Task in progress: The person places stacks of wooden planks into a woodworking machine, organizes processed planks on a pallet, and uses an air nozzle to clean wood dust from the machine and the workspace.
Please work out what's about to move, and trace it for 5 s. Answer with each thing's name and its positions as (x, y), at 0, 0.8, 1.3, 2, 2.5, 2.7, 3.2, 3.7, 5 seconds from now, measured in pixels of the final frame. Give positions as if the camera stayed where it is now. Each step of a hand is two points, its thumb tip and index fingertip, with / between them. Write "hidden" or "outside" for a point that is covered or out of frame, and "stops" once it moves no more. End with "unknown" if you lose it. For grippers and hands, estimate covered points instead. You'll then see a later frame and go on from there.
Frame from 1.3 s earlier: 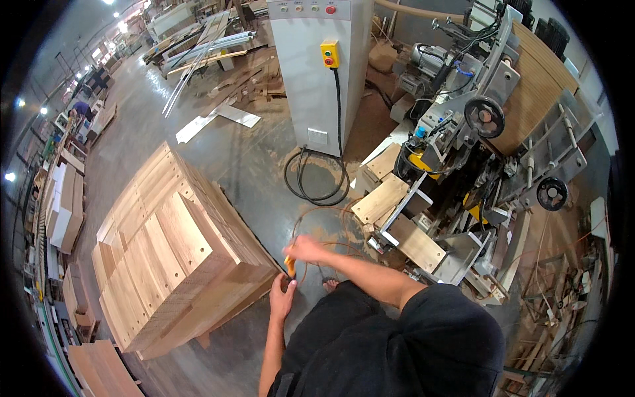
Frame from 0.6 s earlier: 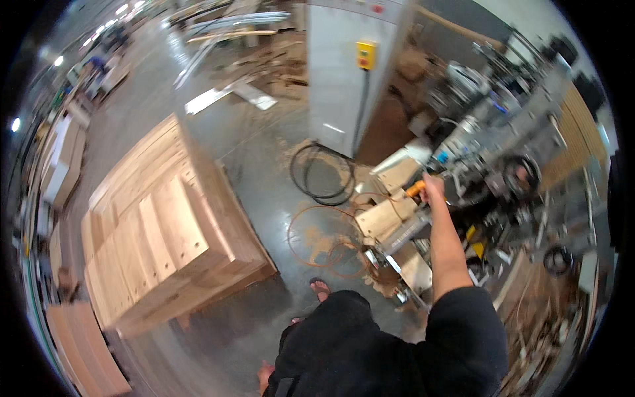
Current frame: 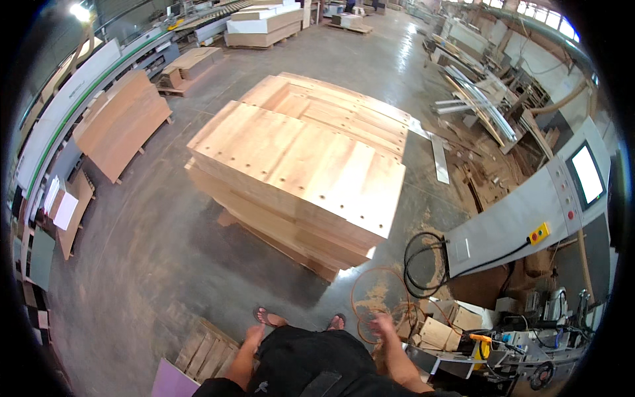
left hand: (262, 324)/(265, 330) (175, 259)/(181, 264) (161, 251)/(165, 257) (137, 149)/(139, 152) (182, 129)/(181, 133) (197, 114)/(196, 118) (251, 75)/(249, 78) (279, 61)/(277, 64) (354, 44)/(353, 45)
right hand: (376, 314)/(374, 316) (234, 248)/(240, 252) (156, 174)/(160, 177) (201, 172)/(200, 178) (234, 119)/(235, 123) (258, 88)/(259, 92) (265, 97)/(262, 100) (317, 72)/(315, 74) (395, 45)/(392, 51)

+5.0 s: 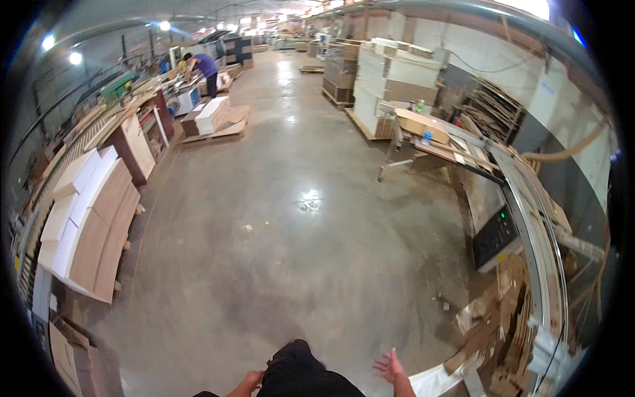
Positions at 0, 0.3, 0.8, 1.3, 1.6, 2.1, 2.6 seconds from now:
clear water bottle with blue label: (427, 138) (427, 138) (427, 138) (427, 138) (422, 135) (408, 132) (404, 139)
left hand: (260, 372)/(261, 377) (286, 297)/(285, 302) (317, 191)/(315, 196) (347, 157)/(346, 160) (372, 129)/(372, 131) (408, 123)/(413, 119) (404, 128)/(411, 134)
right hand: (390, 348)/(378, 355) (380, 298)/(377, 309) (402, 202)/(389, 212) (426, 121)/(432, 122) (426, 120)/(430, 124) (414, 114)/(417, 118) (409, 124)/(413, 124)

